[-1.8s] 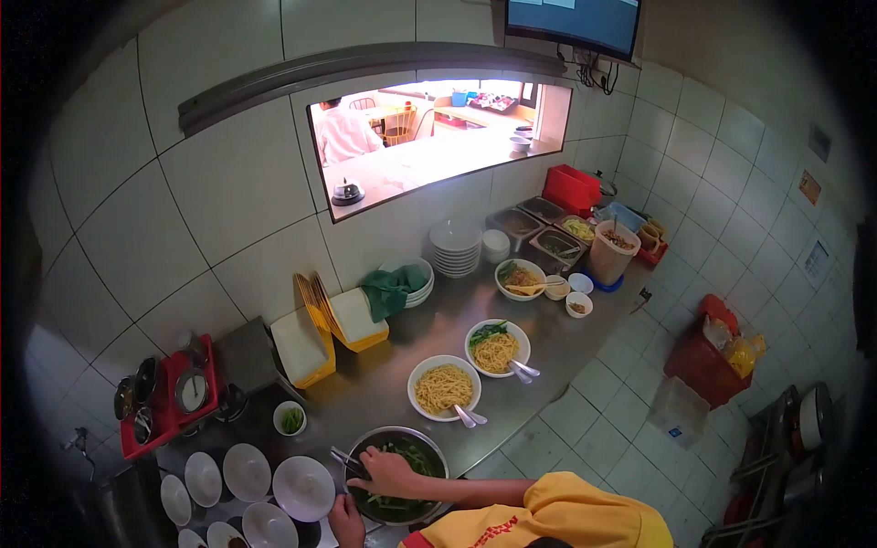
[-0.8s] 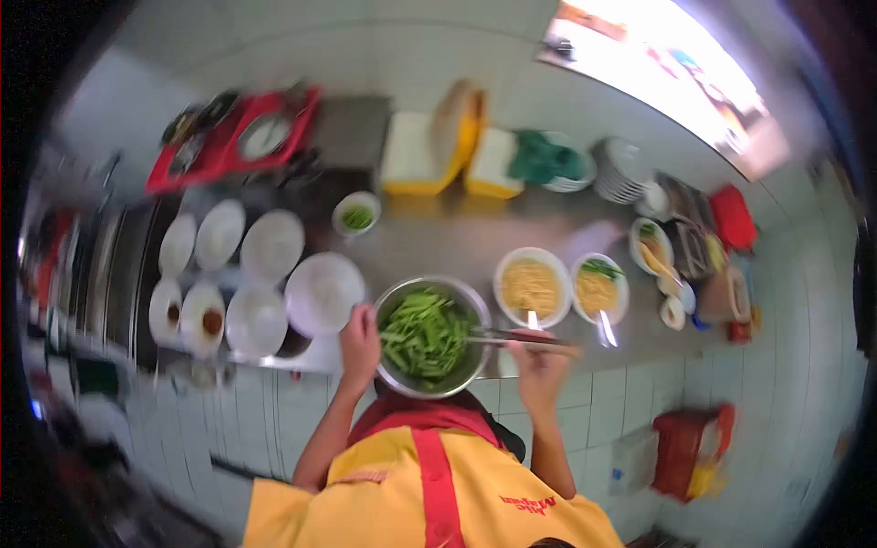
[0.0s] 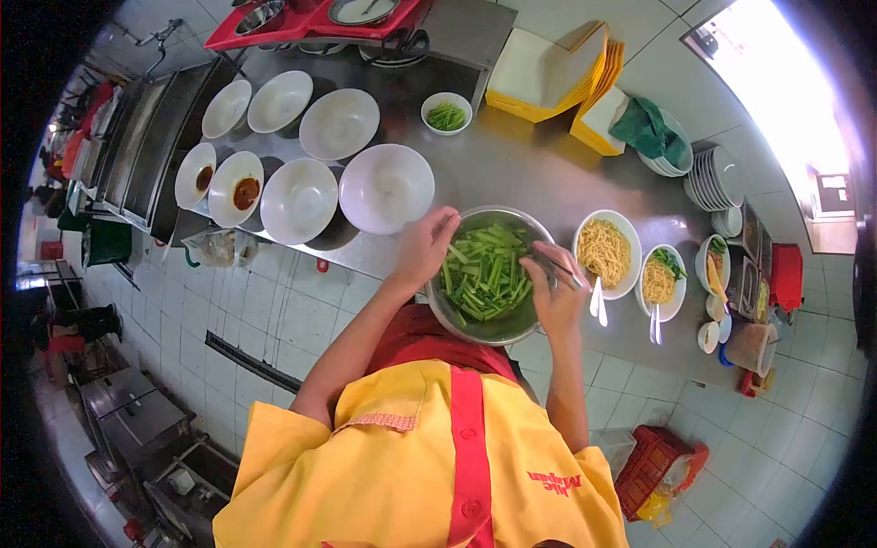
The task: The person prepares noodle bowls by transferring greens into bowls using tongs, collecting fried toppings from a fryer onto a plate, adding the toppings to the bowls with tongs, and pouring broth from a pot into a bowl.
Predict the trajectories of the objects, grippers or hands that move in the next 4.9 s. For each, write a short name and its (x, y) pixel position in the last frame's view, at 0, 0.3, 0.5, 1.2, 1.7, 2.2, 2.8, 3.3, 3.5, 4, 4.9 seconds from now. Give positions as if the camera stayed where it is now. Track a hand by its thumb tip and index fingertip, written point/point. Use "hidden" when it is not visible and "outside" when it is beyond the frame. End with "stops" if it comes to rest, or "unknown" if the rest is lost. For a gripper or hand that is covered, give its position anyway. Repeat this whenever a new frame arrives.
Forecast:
metal tongs: (556, 266) (562, 255) (553, 253) (682, 282) (652, 245) (627, 283) (539, 280) (683, 263) (667, 242) (660, 244) (636, 265)
right hand: (530, 263)/(541, 248) (536, 256)/(545, 247) (532, 251)/(539, 245) (675, 278)/(675, 269) (648, 245)/(650, 239) (616, 279)/(631, 267) (525, 276)/(529, 279) (682, 257)/(678, 256) (660, 239)/(659, 237) (655, 244)/(655, 244) (621, 259)/(630, 251)

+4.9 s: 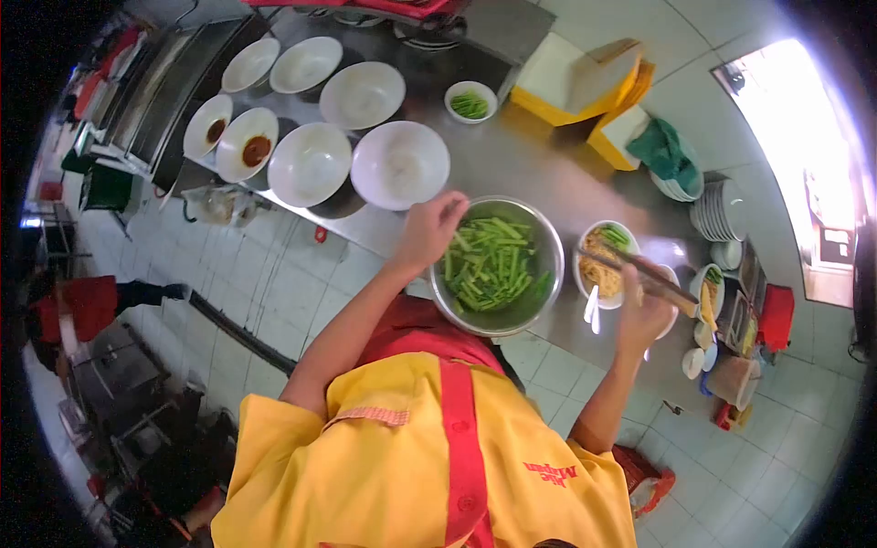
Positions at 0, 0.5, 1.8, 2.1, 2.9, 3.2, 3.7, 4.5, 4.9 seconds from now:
metal tongs: (641, 274) (534, 277) (669, 275) (630, 277) (585, 280) (563, 271) (643, 279) (584, 274) (532, 286)
right hand: (627, 267)/(636, 260) (506, 283)/(513, 278) (652, 260)/(649, 259) (620, 265)/(621, 259) (565, 271)/(572, 280) (545, 268)/(555, 283) (623, 265)/(619, 272) (563, 268)/(575, 266) (504, 276)/(511, 274)

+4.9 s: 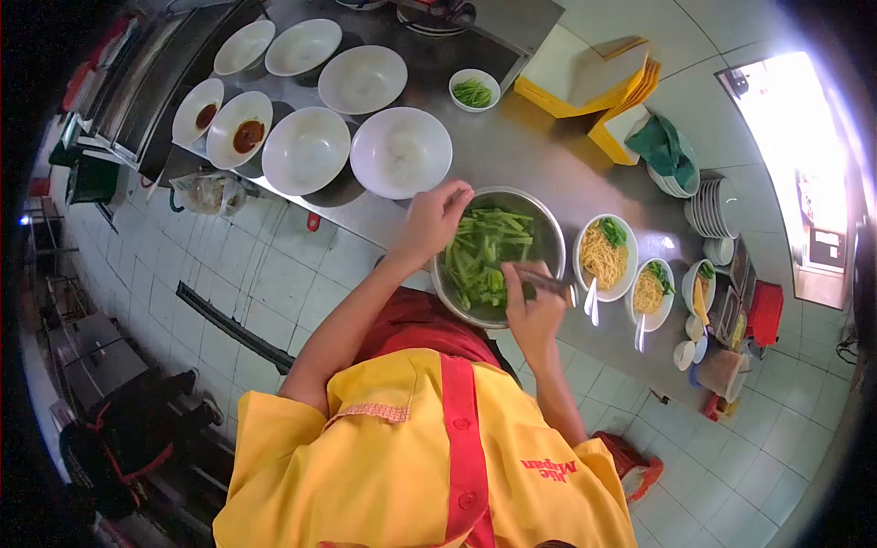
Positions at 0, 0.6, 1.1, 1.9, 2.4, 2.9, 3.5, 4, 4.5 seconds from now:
metal tongs: (539, 279) (544, 291) (585, 271) (675, 245) (654, 237) (672, 267) (610, 273) (538, 251) (570, 259)
right hand: (511, 269)/(517, 267) (517, 287)/(521, 276) (559, 274)/(563, 273) (661, 243)/(665, 241) (641, 236)/(644, 234) (654, 249)/(656, 254) (589, 263)/(592, 260) (510, 250)/(521, 249) (576, 249)/(569, 254)

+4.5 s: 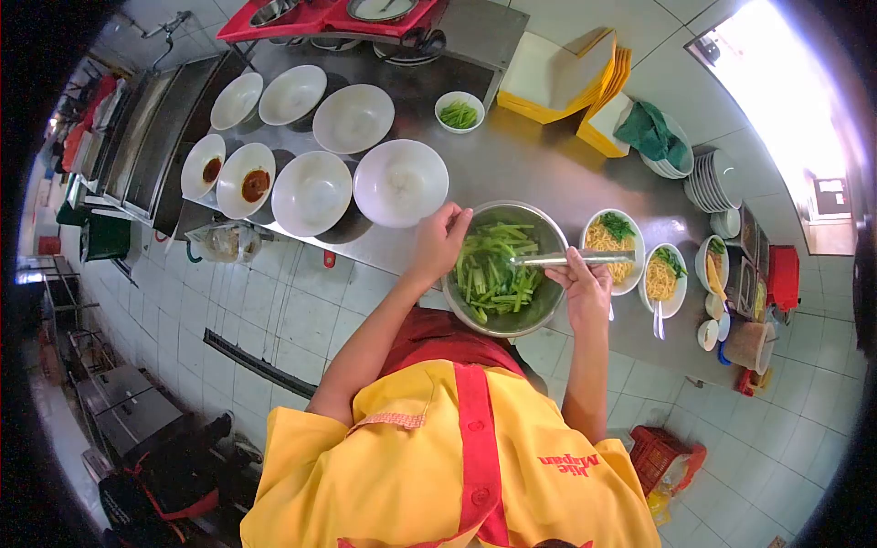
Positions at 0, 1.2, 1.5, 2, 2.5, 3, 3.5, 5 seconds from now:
metal tongs: (571, 259) (578, 261) (585, 266) (566, 268) (636, 255) (660, 265) (585, 262) (525, 256)
right hand: (576, 249)/(570, 254) (571, 257)/(573, 255) (569, 263)/(576, 260) (542, 270)/(548, 262) (633, 248)/(634, 246) (671, 262)/(669, 259) (561, 264)/(564, 261) (503, 262)/(505, 256)

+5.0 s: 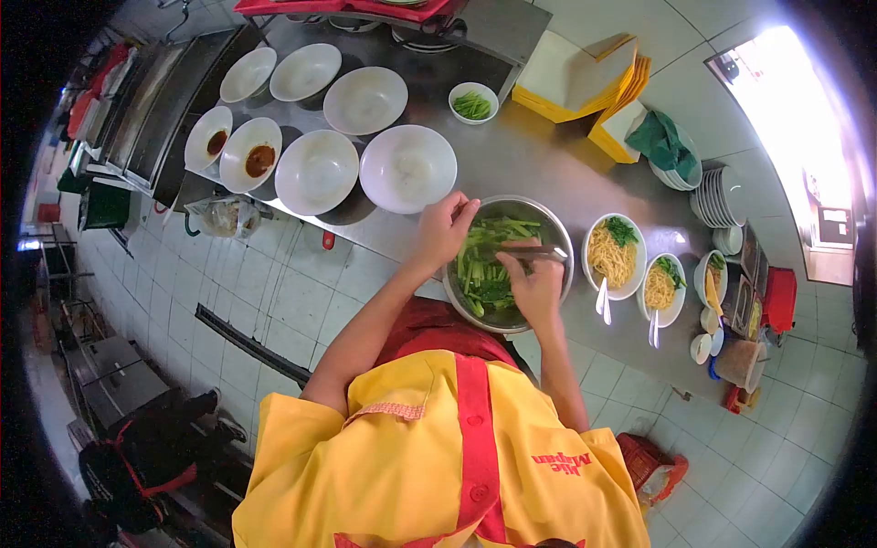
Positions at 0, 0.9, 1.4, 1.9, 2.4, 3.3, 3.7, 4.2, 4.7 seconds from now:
metal tongs: (529, 252) (690, 272) (673, 262) (673, 249) (665, 247) (703, 305) (723, 312) (715, 294) (726, 305)
right hand: (506, 256)/(508, 251) (687, 263)/(687, 260) (669, 254)/(671, 255) (665, 242)/(666, 243) (650, 241)/(651, 239) (700, 294)/(701, 300) (721, 301)/(722, 304) (708, 286)/(711, 287) (719, 297)/(719, 301)

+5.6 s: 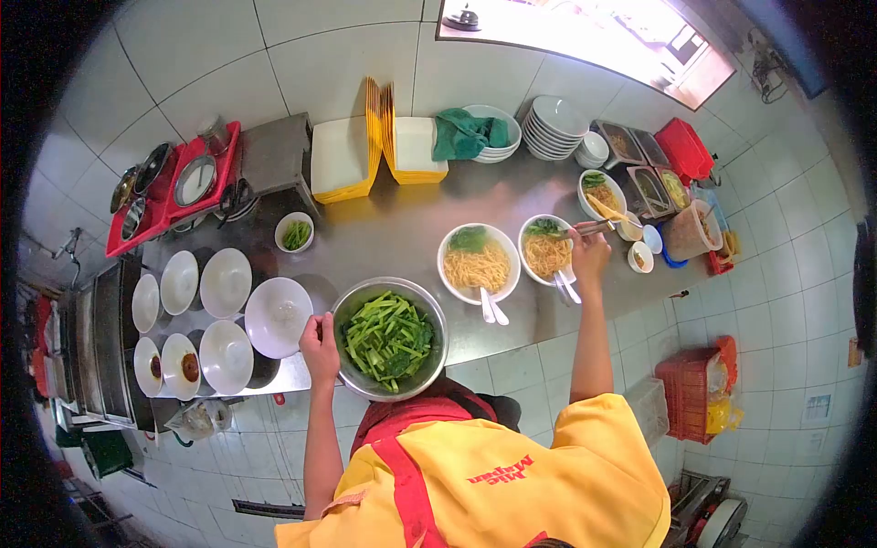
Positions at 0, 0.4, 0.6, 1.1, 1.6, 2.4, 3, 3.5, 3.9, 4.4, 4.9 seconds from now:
metal tongs: (586, 230) (600, 223) (612, 222) (511, 229) (506, 226) (495, 228) (503, 225) (494, 238) (522, 218) (586, 207) (575, 226)
right hand: (574, 229)/(579, 228) (589, 223)/(594, 224) (598, 223)/(602, 222) (496, 233)/(495, 229) (486, 229)/(487, 227) (487, 234)/(487, 230) (492, 226)/(494, 224) (482, 246)/(483, 243) (502, 222)/(504, 219) (570, 207)/(572, 205) (563, 228)/(562, 226)

